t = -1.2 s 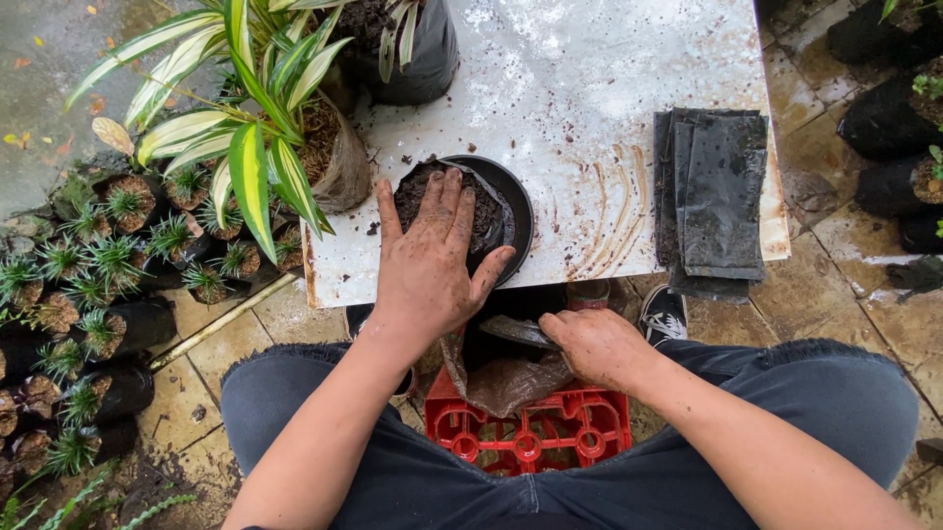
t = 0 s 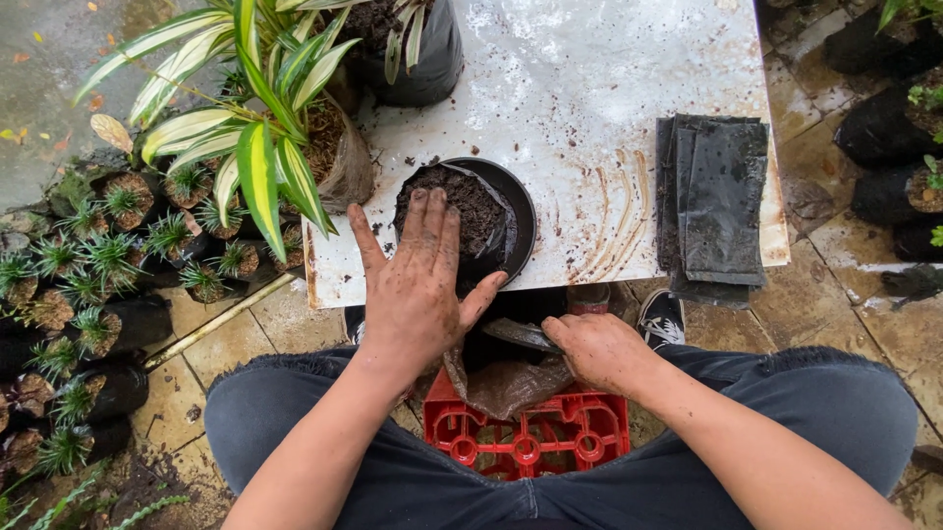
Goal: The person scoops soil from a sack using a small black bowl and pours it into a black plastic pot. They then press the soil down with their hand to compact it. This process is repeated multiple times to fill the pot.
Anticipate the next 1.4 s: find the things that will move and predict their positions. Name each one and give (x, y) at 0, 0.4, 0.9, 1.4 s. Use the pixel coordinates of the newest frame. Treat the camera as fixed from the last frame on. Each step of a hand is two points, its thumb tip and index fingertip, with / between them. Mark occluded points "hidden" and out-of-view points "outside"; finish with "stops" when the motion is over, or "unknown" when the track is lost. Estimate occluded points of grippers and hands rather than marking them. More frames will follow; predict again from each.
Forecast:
left hand: (505, 269)/(455, 207) (500, 267)/(448, 207) (489, 269)/(454, 229) (475, 279)/(443, 255)

